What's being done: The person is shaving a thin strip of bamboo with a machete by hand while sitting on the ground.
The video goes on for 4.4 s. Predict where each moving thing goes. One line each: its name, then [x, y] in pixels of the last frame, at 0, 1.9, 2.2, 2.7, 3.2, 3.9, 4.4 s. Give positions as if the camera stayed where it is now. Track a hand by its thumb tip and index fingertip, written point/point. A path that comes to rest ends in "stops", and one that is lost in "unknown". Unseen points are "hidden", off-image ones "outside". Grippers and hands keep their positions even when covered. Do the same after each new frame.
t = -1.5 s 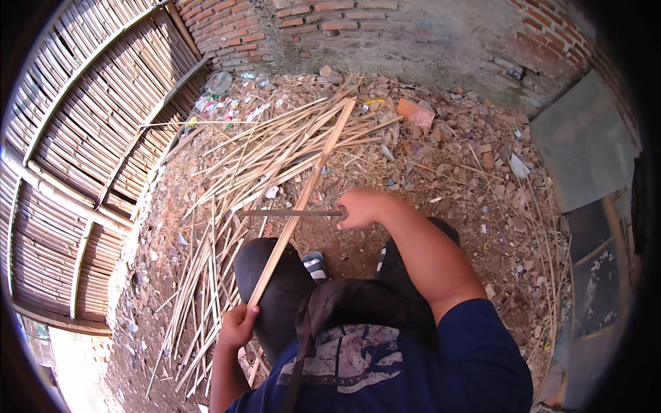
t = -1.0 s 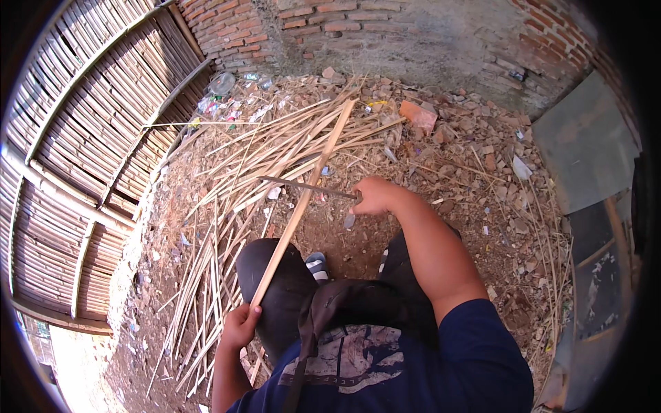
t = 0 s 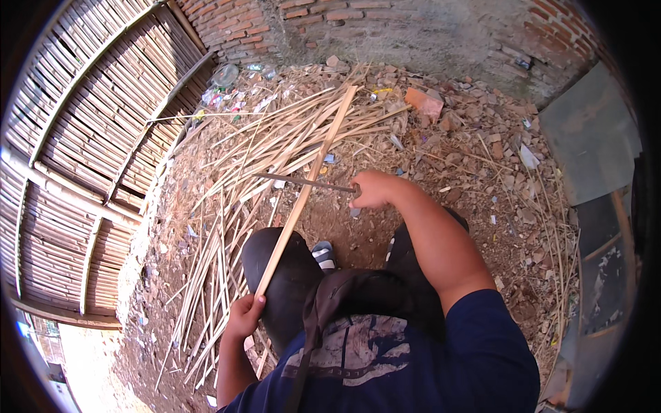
machete: [308, 182] [305, 181] [300, 181] [309, 192] [313, 183] [303, 196] [305, 197]
right hand: [353, 208]/[355, 192] [352, 208]/[354, 192] [350, 203]/[351, 187] [359, 209]/[360, 198] [361, 207]/[364, 196] [353, 217]/[356, 203] [356, 217]/[360, 204]

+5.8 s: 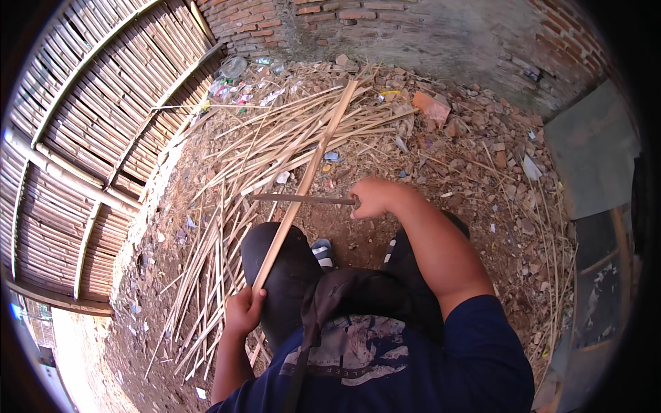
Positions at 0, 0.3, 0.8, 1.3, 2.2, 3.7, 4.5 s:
machete: [303, 198] [304, 199] [303, 201] [300, 210] [318, 177] [300, 214] [299, 213]
right hand: [356, 217]/[354, 200] [354, 218]/[353, 201] [358, 218]/[353, 198] [356, 221]/[350, 204] [366, 204]/[364, 191] [355, 221]/[349, 205] [350, 224]/[351, 211]

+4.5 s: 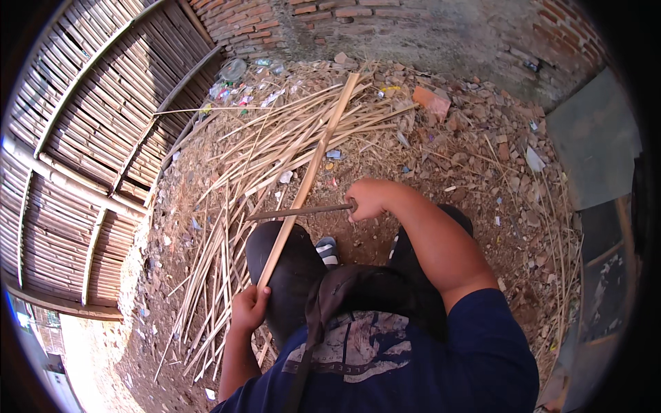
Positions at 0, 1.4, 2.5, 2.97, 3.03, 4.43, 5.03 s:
machete: [302, 212] [298, 219] [306, 201] [312, 185] [310, 190] [298, 212] [298, 213]
right hand: [353, 221]/[353, 208] [353, 221]/[347, 203] [360, 213]/[354, 196] [361, 206]/[360, 194] [359, 208]/[358, 195] [350, 218]/[346, 205] [348, 221]/[348, 209]

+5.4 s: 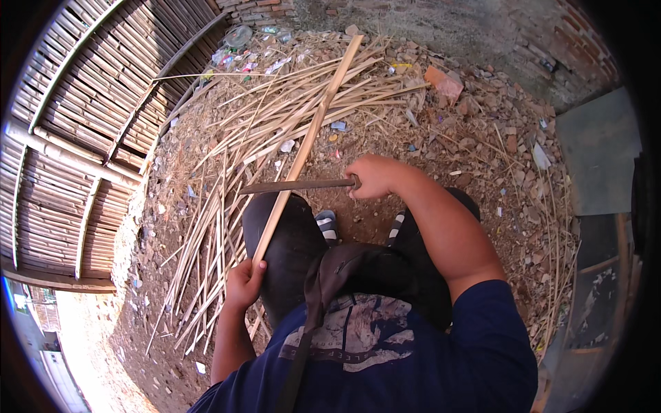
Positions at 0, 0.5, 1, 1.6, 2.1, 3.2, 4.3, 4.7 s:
long flat bamboo strip: [306, 148] [305, 147] [305, 147] [303, 146] [302, 150] [348, 136] [323, 155] [330, 144]
machete: [299, 185] [298, 184] [298, 185] [297, 184] [305, 190] [326, 142] [336, 125] [334, 128]
left hand: [261, 263]/[260, 275] [262, 262]/[257, 278] [262, 263]/[257, 278] [261, 262]/[259, 276] [263, 263]/[255, 279] [281, 241]/[272, 246] [263, 269]/[253, 278] [271, 260]/[259, 269]
right hand: [355, 199]/[350, 182] [352, 197]/[351, 184] [351, 197]/[351, 183] [356, 195]/[354, 178] [364, 193]/[358, 175] [373, 169]/[379, 156] [377, 162]/[385, 148] [380, 162]/[385, 146]

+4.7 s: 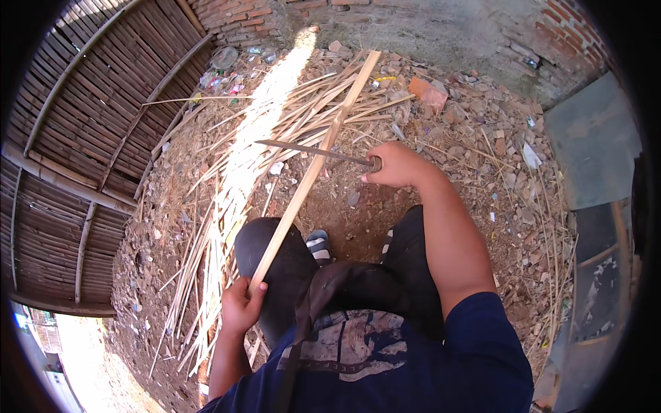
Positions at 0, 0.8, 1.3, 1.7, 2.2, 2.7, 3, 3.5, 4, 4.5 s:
machete: [318, 152] [305, 163] [311, 150] [304, 172] [311, 152] [309, 168] stops

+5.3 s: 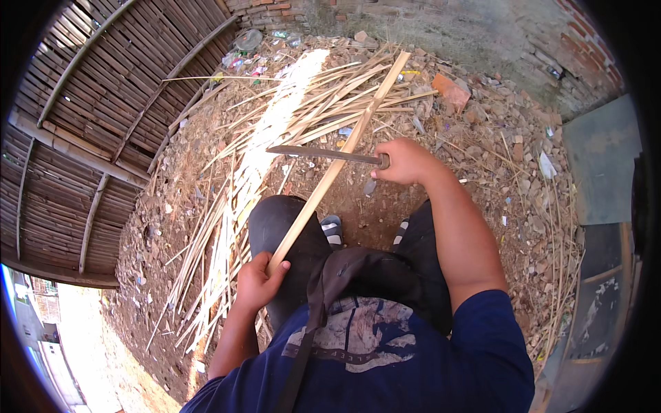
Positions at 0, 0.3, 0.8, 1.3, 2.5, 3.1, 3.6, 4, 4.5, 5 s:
machete: [328, 154] [321, 161] [343, 129] [351, 125] [328, 154] [327, 165] stops
right hand: [375, 176]/[380, 162] [372, 180]/[376, 165] [380, 165]/[385, 151] [382, 164]/[389, 151] [373, 182]/[376, 167] [371, 188]/[374, 172] stops

